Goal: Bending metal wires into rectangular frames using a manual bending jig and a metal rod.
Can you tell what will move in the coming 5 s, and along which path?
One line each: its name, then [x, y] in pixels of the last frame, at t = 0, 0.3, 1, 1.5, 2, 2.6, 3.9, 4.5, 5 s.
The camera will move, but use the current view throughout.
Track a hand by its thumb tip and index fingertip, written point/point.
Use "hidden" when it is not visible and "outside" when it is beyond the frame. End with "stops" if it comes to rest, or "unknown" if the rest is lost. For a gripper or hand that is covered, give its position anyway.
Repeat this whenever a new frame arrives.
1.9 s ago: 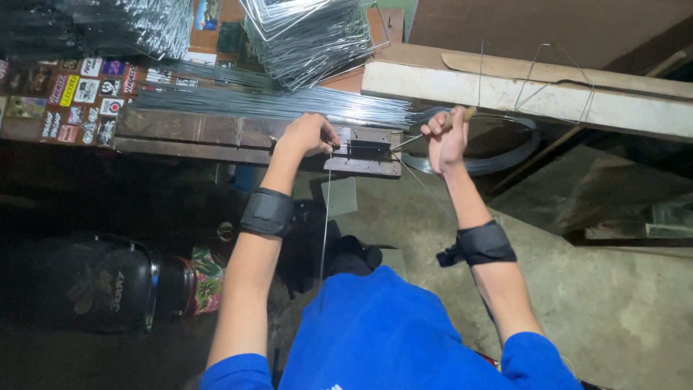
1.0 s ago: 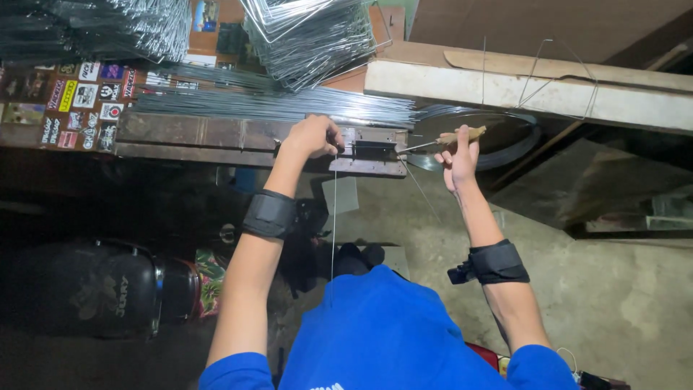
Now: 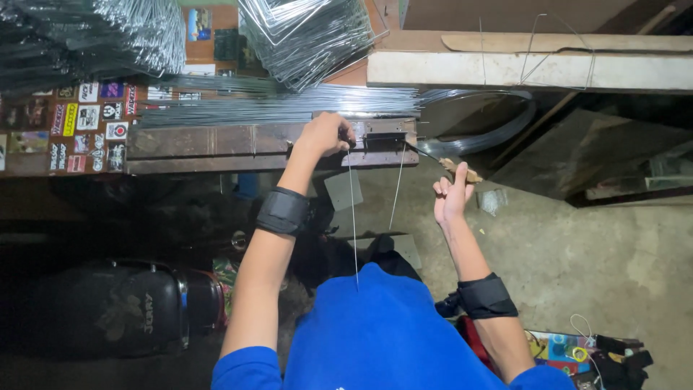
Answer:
metal bending rod with wooden handle: [444, 163] [447, 157] [427, 208] [431, 199] [425, 166] [399, 169] [417, 135] [428, 123] [450, 91]
thin bent metal wire: [376, 145] [377, 144] [376, 144] [384, 148] [369, 129] [347, 140] [324, 161] [323, 160] [322, 168]
left hand: [347, 149]/[352, 138] [346, 148]/[351, 138] [355, 151]/[350, 129] [354, 134]/[353, 126] [323, 87]/[337, 109] [307, 86]/[298, 115] [322, 141]/[323, 131] [319, 135]/[324, 123] [313, 139]/[329, 134]
right hand: [466, 164]/[462, 169] [473, 156]/[469, 161] [404, 195]/[403, 193] [412, 182]/[411, 183] [412, 147]/[409, 146] [384, 150]/[381, 148] [410, 132]/[401, 120] [413, 114]/[411, 104] [446, 67]/[434, 85]

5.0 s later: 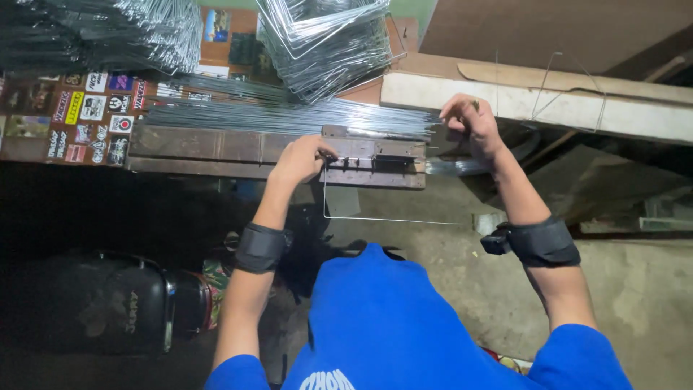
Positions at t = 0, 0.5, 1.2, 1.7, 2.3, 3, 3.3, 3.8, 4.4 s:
metal bending rod with wooden handle: [459, 127] [440, 114] [432, 116] [447, 118] [431, 116] [448, 135] [457, 157] [460, 163] [461, 171]
left hand: [318, 160]/[335, 156] [330, 165]/[335, 154] [332, 164]/[330, 149] [328, 166]/[327, 153] [328, 163]/[328, 150] [327, 167]/[329, 152] stops
right hand: [457, 104]/[443, 119] [459, 68]/[442, 95] [447, 68]/[431, 89] [471, 77]/[452, 96] [448, 68]/[431, 89] [483, 101]/[464, 114] [503, 137]/[481, 145] [503, 150]/[479, 156] [461, 173]/[459, 166]

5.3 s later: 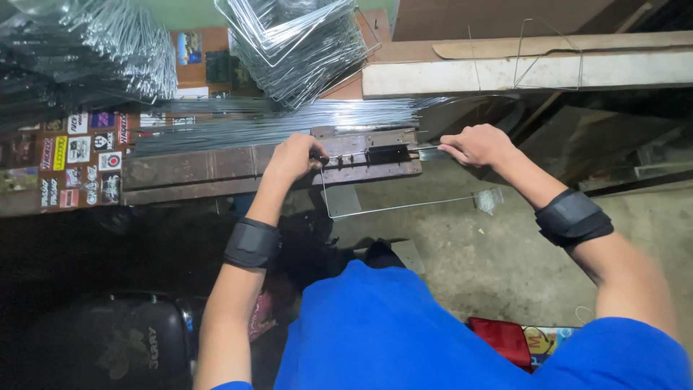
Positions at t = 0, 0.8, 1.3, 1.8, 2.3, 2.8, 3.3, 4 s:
metal bending rod with wooden handle: [450, 147] [448, 151] [447, 158] [450, 157] [458, 194] [462, 195] [476, 170] [447, 157]
thin bent metal wire: [326, 190] [323, 190] [325, 188] [327, 186] [328, 188] [328, 185] [323, 149] [328, 182]
left hand: [319, 168]/[325, 155] [318, 156]/[322, 154] [319, 165]/[323, 152] [320, 163]/[325, 151] [322, 164]/[325, 151] [320, 161]/[326, 148] [318, 153]/[323, 136] [320, 161]/[326, 149]
right hand: [442, 146]/[453, 146] [438, 152]/[447, 156] [439, 157]/[438, 159] [440, 157]/[444, 160] [433, 203]/[439, 186] [443, 183]/[434, 177] [459, 152]/[450, 137] [428, 146]/[421, 141]

